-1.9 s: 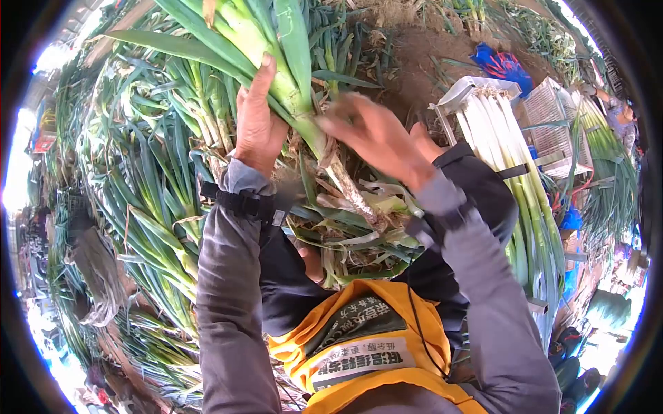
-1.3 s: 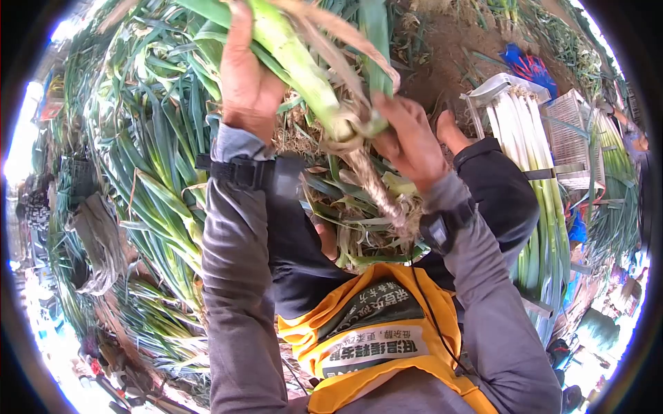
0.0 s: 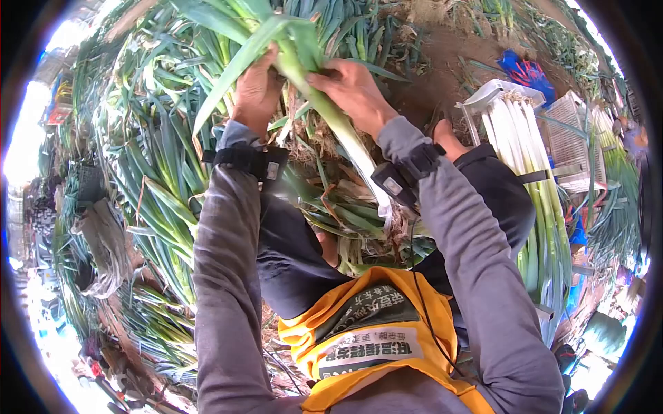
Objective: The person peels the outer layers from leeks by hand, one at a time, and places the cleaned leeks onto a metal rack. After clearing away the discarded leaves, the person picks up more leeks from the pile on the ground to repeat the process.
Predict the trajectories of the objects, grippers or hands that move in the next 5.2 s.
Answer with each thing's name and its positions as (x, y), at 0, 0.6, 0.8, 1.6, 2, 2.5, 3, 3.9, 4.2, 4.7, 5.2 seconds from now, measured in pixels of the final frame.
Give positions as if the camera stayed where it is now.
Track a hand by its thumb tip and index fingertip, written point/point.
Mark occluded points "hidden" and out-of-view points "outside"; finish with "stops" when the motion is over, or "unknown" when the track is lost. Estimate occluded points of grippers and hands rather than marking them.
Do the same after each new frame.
leek: (302, 81) (294, 79) (316, 75) (310, 81) (264, 85) (306, 70) (314, 77) (263, 91) (250, 99) (246, 124) (235, 103)
peeled leek skin and leaves: hidden hidden hidden hidden hidden hidden hidden (359, 204) (376, 200) (393, 236) (486, 238)
left hand: (274, 44)/(270, 35) (253, 39)/(259, 34) (279, 35)/(284, 30) (275, 33)/(286, 35) (221, 46)/(233, 43) (273, 31)/(284, 26) (290, 35)/(288, 30) (224, 42)/(225, 42) (193, 68)/(206, 65) (207, 94)/(213, 94) (174, 92)/(176, 96)
right hand: (309, 82)/(314, 78) (396, 174)/(397, 162) (348, 89)/(348, 85) (390, 97)/(378, 101) (403, 217)/(404, 208) (321, 106)/(331, 84) (335, 113)/(341, 103) (364, 223)/(365, 213) (361, 199)/(359, 179) (385, 240)/(379, 227) (513, 192)/(500, 182)

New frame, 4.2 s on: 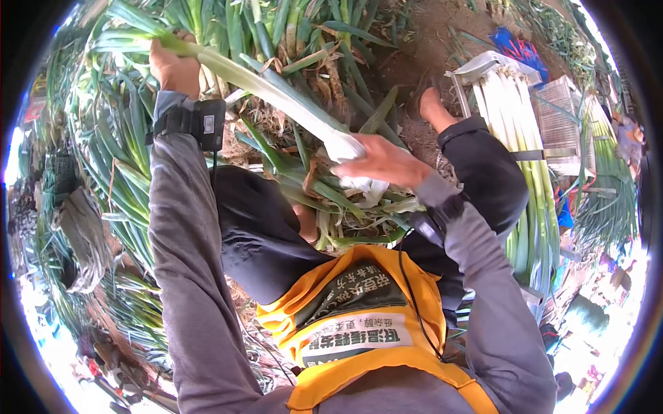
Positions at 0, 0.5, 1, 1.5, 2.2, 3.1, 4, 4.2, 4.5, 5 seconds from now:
leek: (218, 64) (216, 93) (201, 72) (217, 44) (259, 32) (229, 34) (586, 66) (620, 131) (638, 204) (549, 179)
peeled leek skin and leaves: (357, 171) (376, 210) (476, 215) (333, 166) (337, 175) stops
left hand: (155, 37)/(170, 32) (172, 64)/(179, 62) (137, 65)/(140, 69) (152, 34)/(159, 33) outside (161, 18)/(163, 19) (412, 58)/(409, 56) (425, 65)/(421, 63) (452, 84)/(443, 81) (471, 91)/(468, 94)
right hand: (341, 171)/(338, 148) (369, 220)/(362, 204) (514, 172)/(499, 159) (332, 185)/(330, 171) (296, 76)/(307, 69) (344, 142)/(338, 130) (587, 73)/(589, 64) unknown

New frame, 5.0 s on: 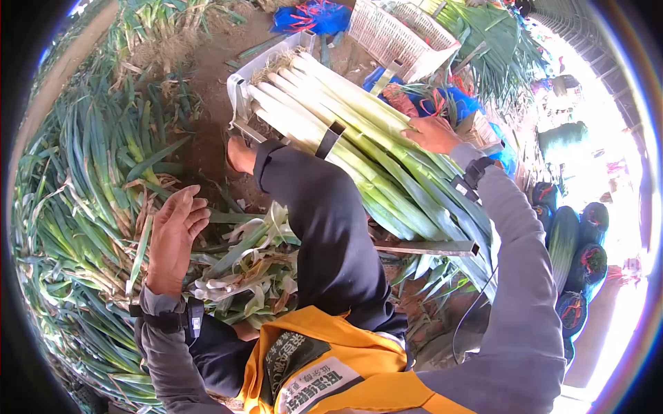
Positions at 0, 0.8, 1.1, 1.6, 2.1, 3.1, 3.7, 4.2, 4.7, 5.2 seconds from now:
leek: (392, 117) (345, 107) hidden hidden hidden hidden hidden hidden hidden hidden
leek: hidden hidden hidden (99, 225) (99, 225) (98, 266) (98, 268) (107, 269) (118, 268) (97, 294)
loose pale green leaf: (140, 252) (140, 252) (140, 252) (136, 270) (206, 294) hidden hidden hidden hidden hidden
left hand: (186, 195)/(197, 188) (236, 239)/(246, 229) (208, 278)/(218, 262) (113, 311)/(121, 294) (113, 336)/(117, 318) (96, 343)/(97, 325) (92, 319)/(98, 311) (76, 244)/(89, 228) (63, 265)/(64, 242) (53, 295)/(48, 280)
right hand: (404, 133)/(416, 132) (400, 115)/(393, 102) (176, 221)/(178, 205) (128, 267)/(124, 239) (196, 288)/(183, 282) (135, 289)/(143, 284) (127, 280)/(130, 274) (146, 319)/(142, 314) (135, 283)/(135, 262) (227, 307)/(225, 298)

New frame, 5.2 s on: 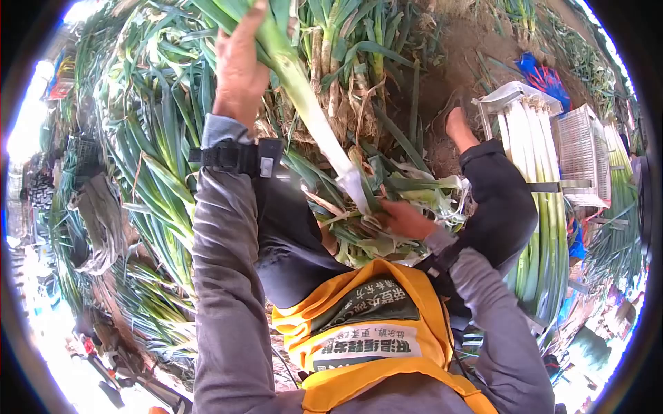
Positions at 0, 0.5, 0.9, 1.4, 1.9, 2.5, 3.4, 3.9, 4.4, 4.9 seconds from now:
leek: (290, 75) (303, 63) (328, 53) (284, 54) (285, 54) (318, 51) (283, 49) (234, 64) (228, 73) (229, 92)
peeled leek skin: hidden hidden hidden hidden hidden hidden (356, 207) (353, 156) (371, 152) (394, 251)
left hand: (274, 7)/outside (236, 1)/outside (240, 5)/(256, 4) (254, 7)/(264, 4) (225, 10)/(255, 3) (289, 4)/outside (281, 17)/(272, 11) (195, 30)/(193, 31) (178, 59)/(202, 49) (191, 65)/(207, 75)
right hand: (378, 213)/(380, 205) (339, 98)/(352, 60) (320, 41)/(320, 21) (364, 74)/(355, 64) (390, 125)/(394, 107) (318, 29)/(323, 22) (368, 55)/(366, 41) (402, 168)/(411, 143) (358, 171)/(360, 174) (419, 277)/(421, 261)

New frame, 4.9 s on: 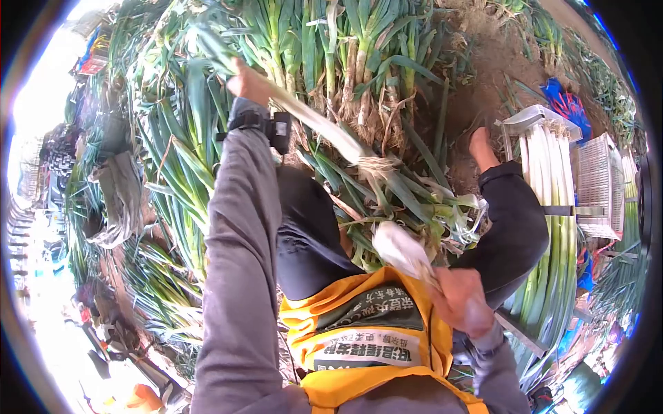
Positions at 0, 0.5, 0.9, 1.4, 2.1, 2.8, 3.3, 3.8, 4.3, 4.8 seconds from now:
leek: (267, 88) (209, 89) (181, 200) (193, 217) (195, 221) hidden hidden hidden hidden hidden
leek: hidden hidden hidden (328, 81) (334, 68) (362, 92) (368, 72) (183, 127) (202, 217) (213, 212)
peeled leek skin: (409, 254) (409, 179) hidden hidden hidden hidden hidden hidden hidden hidden
left hand: (233, 58)/(247, 69) (185, 41)/(188, 48) (173, 163)/(174, 169) (184, 203)/(180, 201) (187, 204)/(183, 205) (341, 72)/(354, 87) (350, 21)/(344, 16) (161, 94)/(160, 90) (194, 210)/(180, 209) (210, 205)/(192, 195)
right hand: (430, 281)/(433, 266) (424, 180)/(433, 164) (344, 138)/(350, 134) (333, 121)/(341, 115) (342, 116)/(341, 122) (396, 207)/(395, 189) (404, 193)/(418, 168) (388, 186)/(395, 180) (319, 125)/(327, 122) (327, 126)/(326, 129)

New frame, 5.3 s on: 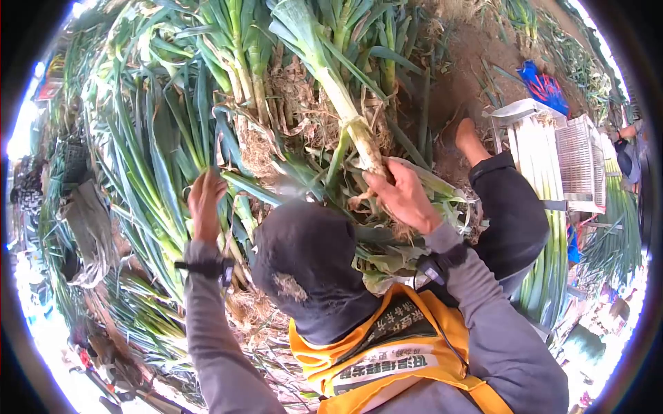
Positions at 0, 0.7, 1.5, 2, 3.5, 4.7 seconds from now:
leek: (331, 83) (367, 83) (362, 90) (399, 72) (225, 79) (290, 114)
left hand: (208, 173)/(210, 168) (381, 27)/(364, 16) (348, 18)/(334, 8) (384, 37)/(373, 8) (168, 67)/(150, 79) (260, 51)/(251, 25)
right hand: (368, 177)/(366, 167) (437, 189)/(434, 162) (386, 152)/(376, 139) (425, 140)/(419, 125) (554, 145)/(542, 142) unknown

